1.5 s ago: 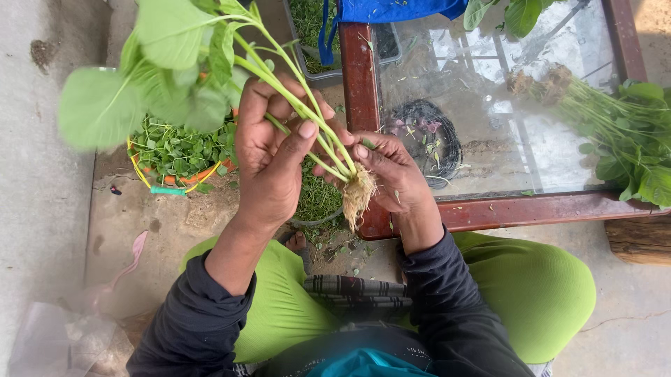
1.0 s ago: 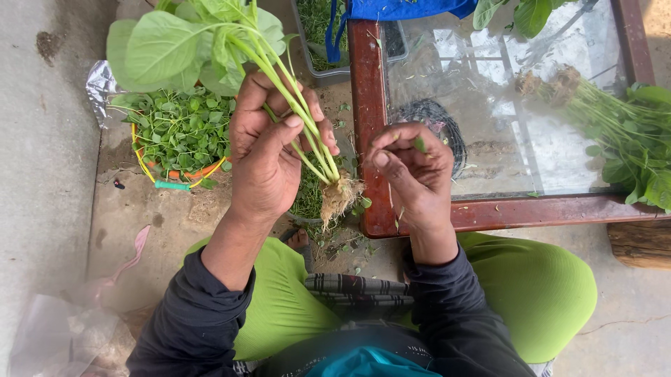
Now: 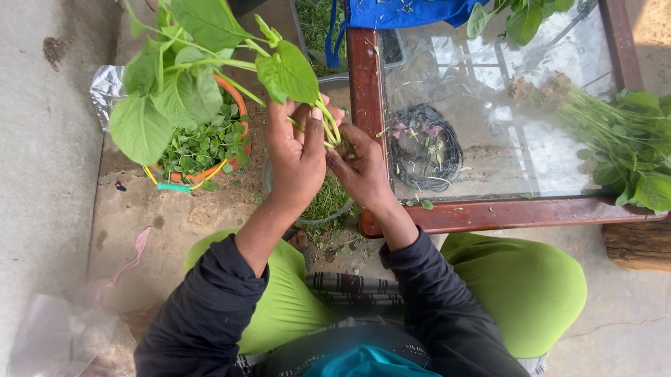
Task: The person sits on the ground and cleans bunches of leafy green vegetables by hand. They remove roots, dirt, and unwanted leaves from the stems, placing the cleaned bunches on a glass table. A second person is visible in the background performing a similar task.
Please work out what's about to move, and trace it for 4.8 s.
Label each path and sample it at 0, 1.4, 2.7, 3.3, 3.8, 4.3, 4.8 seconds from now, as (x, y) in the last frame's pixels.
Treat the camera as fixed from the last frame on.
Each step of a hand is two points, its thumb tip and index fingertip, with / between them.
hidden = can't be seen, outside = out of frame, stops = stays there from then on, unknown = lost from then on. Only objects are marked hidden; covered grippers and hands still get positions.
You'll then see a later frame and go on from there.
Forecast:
thick-stemmed bunch of leafy greens: (236, 73) (225, 62) (248, 95) (247, 90) (227, 82) (245, 103) (235, 103)
left hand: (319, 109)/(311, 90) (319, 76)/(236, 49) (317, 104)/(264, 78) (316, 112)/(270, 79) (283, 95)/(223, 57) (308, 121)/(302, 97) (280, 106)/(277, 83)
right hand: (322, 147)/(324, 138) (290, 131)/(298, 130) (328, 156)/(341, 151) (326, 166)/(343, 161) (334, 160)/(338, 129) (369, 122)/(364, 125) (367, 142)/(355, 127)

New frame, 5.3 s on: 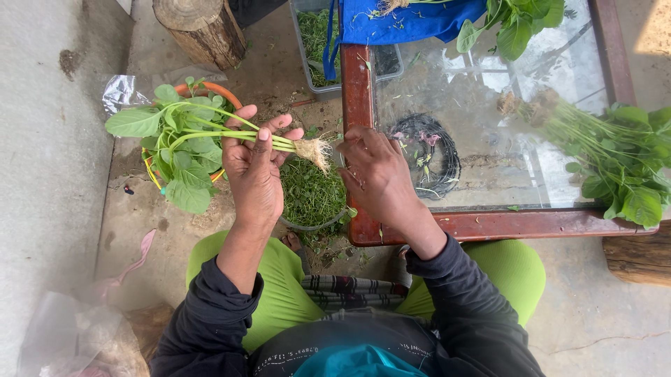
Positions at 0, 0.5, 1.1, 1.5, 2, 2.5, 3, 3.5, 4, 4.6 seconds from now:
thick-stemmed bunch of leafy greens: (218, 134) (213, 135) (158, 100) (158, 118) (164, 168) (198, 223) (166, 209) (187, 224) (208, 226) (229, 231)
left hand: (263, 129)/(254, 110) (295, 144)/(285, 114) (283, 142)/(270, 134) (285, 145)/(273, 134) (307, 183)/(296, 167) (315, 193)/(303, 180) (307, 196)/(296, 178) (314, 203)/(303, 187) (321, 206)/(313, 191) (329, 206)/(320, 188)
right hand: (344, 173)/(339, 147) (339, 165)/(334, 153) (333, 182)/(333, 173) (350, 173)/(351, 165) (341, 218)/(344, 191) (343, 203)/(340, 187) (359, 195)/(365, 192) (352, 215)/(351, 197) (354, 209)/(357, 194) (347, 214)/(354, 189)

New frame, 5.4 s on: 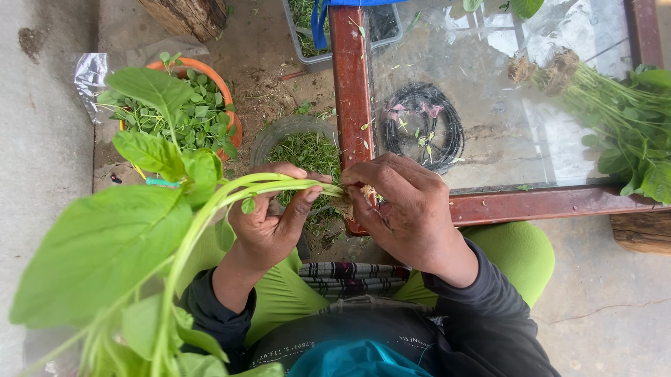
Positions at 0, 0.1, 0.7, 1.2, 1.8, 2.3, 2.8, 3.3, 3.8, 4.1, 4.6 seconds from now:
thick-stemmed bunch of leafy greens: (194, 225) (184, 219) (227, 227) (224, 226) (140, 154) (172, 217) (200, 221) (215, 212) (152, 158) (161, 154) (135, 163)
left hand: (314, 192)/(306, 176) (313, 191)/(305, 175) (322, 191)/(312, 175) (320, 189)/(310, 173) (305, 191)/(298, 171) (314, 199)/(307, 185) (316, 195)/(302, 177) (315, 195)/(302, 176) (306, 178)/(295, 163) (301, 172)/(291, 159) (276, 167)/(266, 150)
right hand: (353, 194)/(349, 174) (350, 199)/(350, 172) (349, 206)/(342, 174) (347, 199)/(341, 174) (364, 204)/(367, 180) (351, 207)/(358, 188) (345, 204)/(343, 189) (347, 205)/(346, 186) (358, 195)/(357, 172) (362, 188)/(366, 173) (385, 157)/(408, 151)

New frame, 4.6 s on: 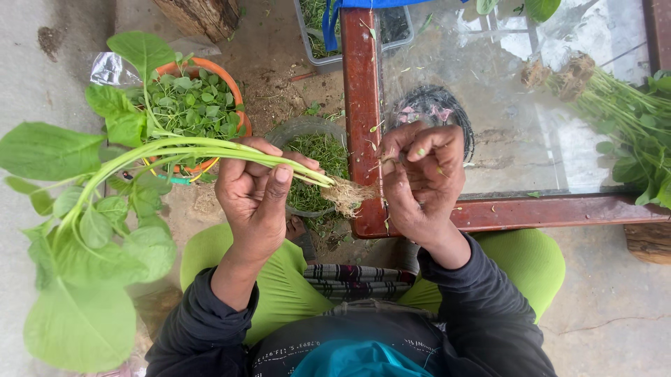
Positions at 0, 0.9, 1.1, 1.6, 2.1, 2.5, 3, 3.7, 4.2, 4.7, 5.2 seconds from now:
thick-stemmed bunch of leafy greens: (147, 162) (213, 179) (216, 186) (218, 173) (222, 170) (218, 174) (212, 179) (203, 168) (232, 158) (255, 166) (233, 147)
left hand: (285, 169)/(275, 152) (314, 189)/(313, 168) (317, 189)/(317, 172) (310, 196)/(315, 180) (309, 195)/(313, 180) (305, 189)/(306, 175) (304, 182)/(304, 168) (290, 188)/(291, 172) (330, 195)/(336, 183) (353, 208)/(351, 188) (319, 177)/(324, 164)
right hand: (393, 162)/(417, 156) (341, 195)/(347, 178) (348, 187)/(348, 177) (383, 155)/(378, 136) (359, 185)/(358, 183) (365, 192)/(355, 178) (354, 189)/(349, 178) (360, 195)/(356, 183) (366, 173)/(365, 158) (355, 171)/(359, 169) (347, 210)/(345, 172)

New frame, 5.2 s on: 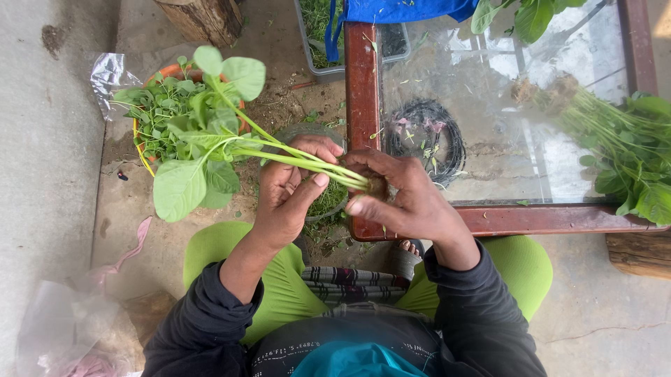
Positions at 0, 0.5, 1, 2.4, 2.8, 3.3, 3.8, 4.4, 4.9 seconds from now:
thick-stemmed bunch of leafy greens: (246, 145) (288, 179) (293, 231) (321, 237) (325, 219) (325, 219) (324, 226) (288, 206) (234, 200)
left hand: (326, 175)/(330, 163) (386, 221)/(385, 199) (366, 261)/(369, 233) (392, 247)/(390, 239) (382, 247)/(387, 243) (385, 270)/(397, 247) (379, 238)/(384, 226) (369, 205)/(375, 197) (343, 192)/(342, 182)
right hand: (352, 206)/(350, 171) (386, 219)/(387, 198) (396, 267)/(417, 232) (419, 247)/(441, 241) (459, 216)/(461, 208) (440, 258)/(437, 248) (422, 232)/(431, 229) (378, 225)/(390, 208) (403, 210)/(399, 163)

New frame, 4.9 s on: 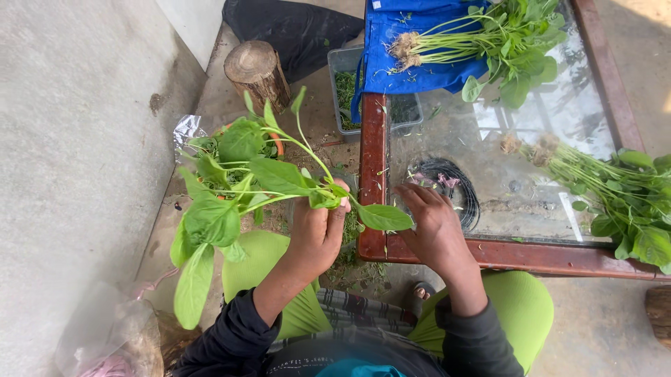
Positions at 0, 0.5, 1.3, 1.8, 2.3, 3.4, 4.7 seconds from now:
thick-stemmed bunch of leafy greens: (262, 188) (317, 135) (464, 33) (476, 27) stops
thin-stemmed bunch of leafy greens: (603, 174) (603, 174) (603, 174) (623, 149) (662, 112) (347, 97) (307, 112)
left hand: (345, 200)/(346, 194) (337, 169)/(337, 163) (423, 19)/(432, 7) (560, 118)/(572, 111) (596, 103)/(605, 90) (345, 165)/(357, 151) (355, 188)/(347, 150)
right hand: (402, 228)/(396, 187) (405, 212)/(409, 193) (416, 221)/(419, 205) (409, 221)/(413, 207) (413, 208)/(420, 200) (418, 176)/(407, 156) (372, 177)/(370, 168)

